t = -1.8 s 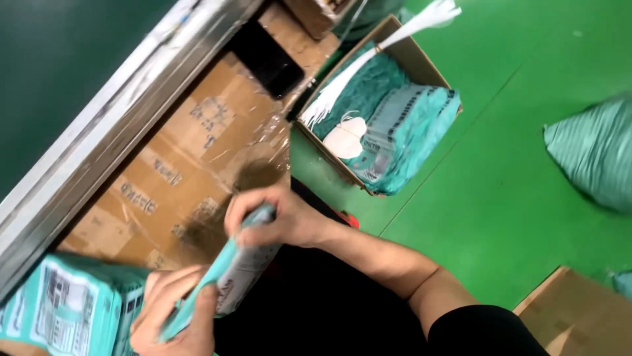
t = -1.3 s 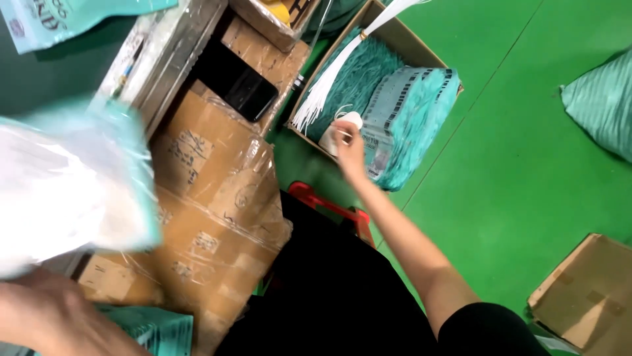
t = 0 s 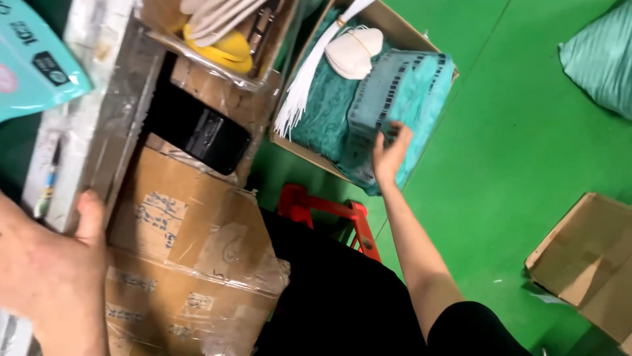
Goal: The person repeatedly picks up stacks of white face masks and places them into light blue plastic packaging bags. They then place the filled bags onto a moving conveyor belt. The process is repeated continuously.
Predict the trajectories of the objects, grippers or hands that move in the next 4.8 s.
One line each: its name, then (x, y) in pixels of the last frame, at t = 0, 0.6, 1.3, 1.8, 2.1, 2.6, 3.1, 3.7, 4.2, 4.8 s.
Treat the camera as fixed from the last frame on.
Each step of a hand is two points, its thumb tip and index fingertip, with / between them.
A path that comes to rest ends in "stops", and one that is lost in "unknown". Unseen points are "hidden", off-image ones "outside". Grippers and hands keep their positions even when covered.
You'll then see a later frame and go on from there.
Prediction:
bunch of empty teal bags: (383, 99) (384, 99) (384, 101) (380, 98) (382, 95) (375, 102) (366, 79) (344, 83) (354, 84) (363, 71)
left hand: (86, 219)/outside (92, 211)/(12, 192) (95, 214)/(13, 202) (97, 211)/(11, 192) (102, 205)/(10, 182) (108, 204)/(25, 178) (106, 205)/(18, 177) (104, 203)/(14, 174) (103, 201)/(12, 175) (116, 181)/(23, 161)
right hand: (378, 133)/(390, 123) (380, 143)/(394, 127) (372, 137)/(405, 117) (365, 131)/(395, 108) (356, 124)/(401, 99) (357, 125)/(400, 98) (332, 111)/(374, 79) (313, 108)/(351, 92) (375, 106)/(401, 93) (344, 57)/(389, 47)

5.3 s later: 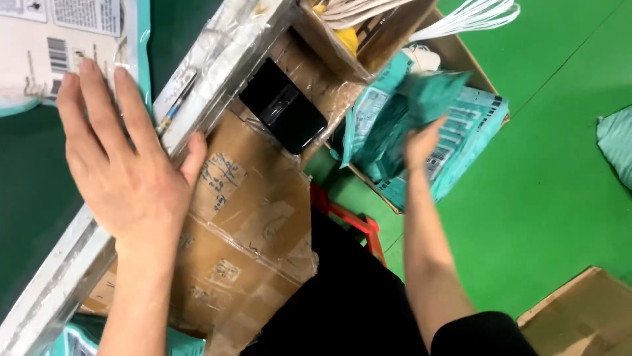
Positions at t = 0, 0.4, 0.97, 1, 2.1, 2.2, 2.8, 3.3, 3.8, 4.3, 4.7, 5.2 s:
bunch of empty teal bags: (400, 114) (375, 116) (389, 101) (393, 96) (353, 99) stops
stack of white masks: hidden hidden hidden hidden outside outside (172, 338) (182, 324) (153, 321) outside outside outside
left hand: (184, 144)/(120, 93) (191, 152)/(118, 103) (203, 145)/(126, 98) (204, 148)/(130, 99) outside outside/(88, 355) (207, 321)/(113, 330) (217, 313)/(140, 300) outside outside outside outside
right hand: (412, 132)/(445, 115) (335, 133)/(385, 122) (348, 121)/(390, 121) (346, 120)/(389, 120) (177, 327)/(143, 292) outside/(126, 332) (196, 344)/(148, 313) (199, 348)/(156, 293) (188, 284)/(167, 271) outside outside outside

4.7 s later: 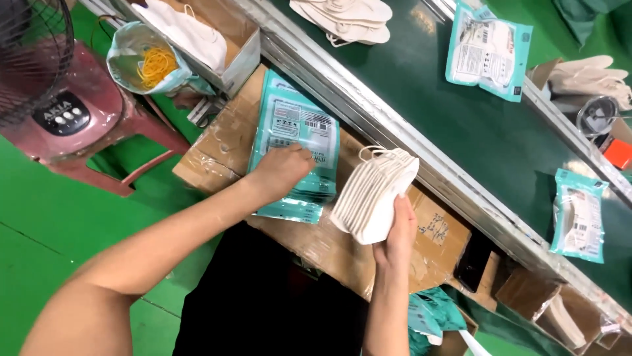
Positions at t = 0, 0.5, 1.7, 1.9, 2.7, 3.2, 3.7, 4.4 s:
stack of white masks: (375, 195) (355, 206) (404, 207) (418, 208) (404, 281) (419, 277) hidden hidden
teal packaging bag: (298, 138) (318, 161) (383, 197) (401, 198) (383, 266) (395, 259) (563, 203) (563, 203)
stack of white masks: (346, 20) (346, 20) (346, 20) (346, 20) (346, 20) (346, 20) (415, 75) (401, 228)
left hand: (298, 173)/(305, 170) (335, 187)/(338, 178) (383, 241)/(385, 221) (380, 283)/(390, 273) (390, 242)/(394, 232) (427, 256)/(430, 246) (418, 100)/(427, 91) (375, 248)/(382, 191)
right hand: (396, 196)/(386, 184) (372, 197)/(376, 185) (402, 235)/(399, 223) (425, 242)/(424, 232) (456, 266)/(456, 267) (445, 267)/(444, 265) (483, 220)/(508, 206) (381, 243)/(431, 219)

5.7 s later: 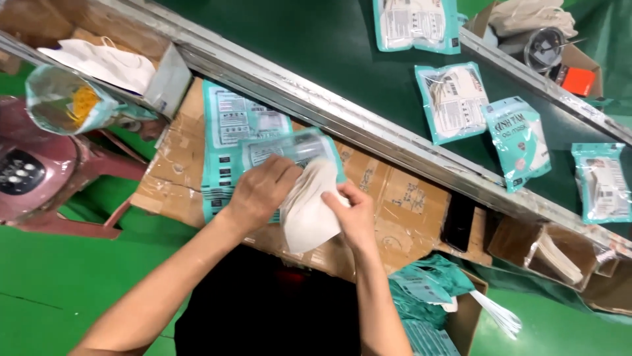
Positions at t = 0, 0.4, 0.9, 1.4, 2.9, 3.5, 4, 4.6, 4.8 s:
stack of white masks: (311, 208) (352, 213) (353, 188) hidden hidden hidden hidden hidden hidden
teal packaging bag: (291, 158) (359, 161) (328, 155) (360, 228) (520, 119) (453, 127) stops
stack of white masks: outside outside outside outside outside (396, 203) (355, 199) (362, 187) (362, 187)
single white mask: hidden hidden hidden hidden hidden hidden (358, 207) (425, 231) (429, 230)
left hand: (291, 181)/(294, 172) (322, 192)/(305, 164) (333, 203)/(331, 191) (367, 243)/(374, 219) (252, 28)/outside (370, 222)/(377, 174) (349, 219)/(338, 200) (358, 213)/(347, 170) (402, 236)/(400, 166)
right hand: (324, 198)/(330, 193) (366, 206)/(371, 197) (352, 220)/(344, 210) (363, 248)/(371, 233) (474, 163)/(497, 155) (384, 216)/(417, 192) (368, 220)/(389, 201) (454, 228)/(462, 222) (463, 229)/(469, 223)

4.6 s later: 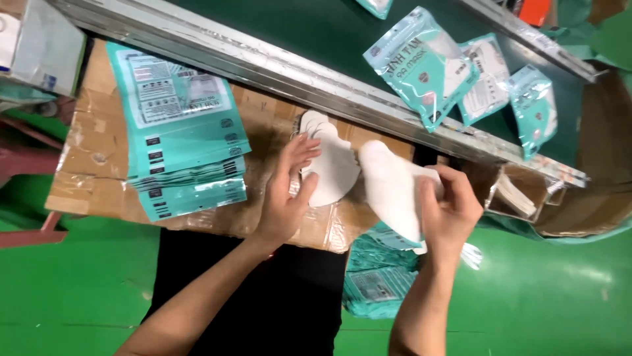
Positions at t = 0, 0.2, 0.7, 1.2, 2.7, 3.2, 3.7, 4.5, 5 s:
single white mask: (397, 190) (401, 192) (444, 198) (421, 198) (345, 174) (352, 194) (371, 217) (371, 205) (392, 205)
left hand: (323, 181)/(305, 133) (372, 204)/(363, 124) (372, 203)/(371, 195) (341, 191)/(344, 192) (341, 220)/(339, 219) (339, 220)/(331, 222) (350, 220)/(350, 213) (309, 180)/(325, 179) (363, 223)/(356, 176)
right hand: (427, 184)/(435, 177) (436, 187)/(443, 181) (483, 180)/(497, 172) (482, 175)/(485, 172) (348, 223)/(350, 221) (384, 222)/(367, 211) (400, 227)/(390, 225) (432, 216)/(421, 200) (428, 211)/(414, 194)

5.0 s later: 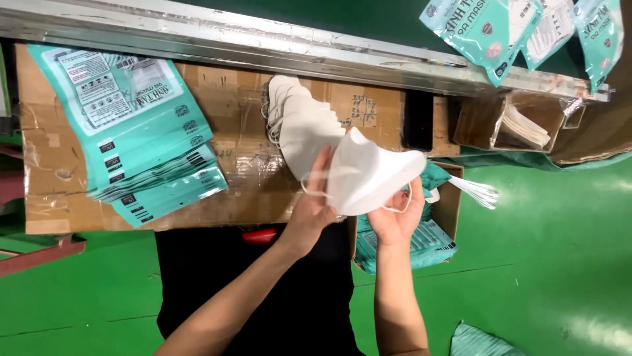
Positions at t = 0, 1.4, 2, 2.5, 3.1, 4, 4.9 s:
stack of white masks: (301, 124) (301, 124) (301, 124) (301, 124) (301, 124) (301, 124) (337, 139)
single white mask: (370, 173) (318, 192) (317, 162) (312, 186) (310, 211) (344, 183) hidden
left hand: (333, 204)/(327, 148) (314, 181)/(302, 153) (312, 147)/(309, 132) (300, 173)/(294, 158) (275, 197)/(265, 187) (316, 191)/(311, 161) (320, 155)/(315, 135)
right hand: (414, 171)/(397, 155) (351, 187)/(354, 162) (316, 171)/(319, 161) (312, 177)/(309, 159) (313, 198)/(313, 178) (344, 178)/(343, 170) (334, 154)/(373, 102)

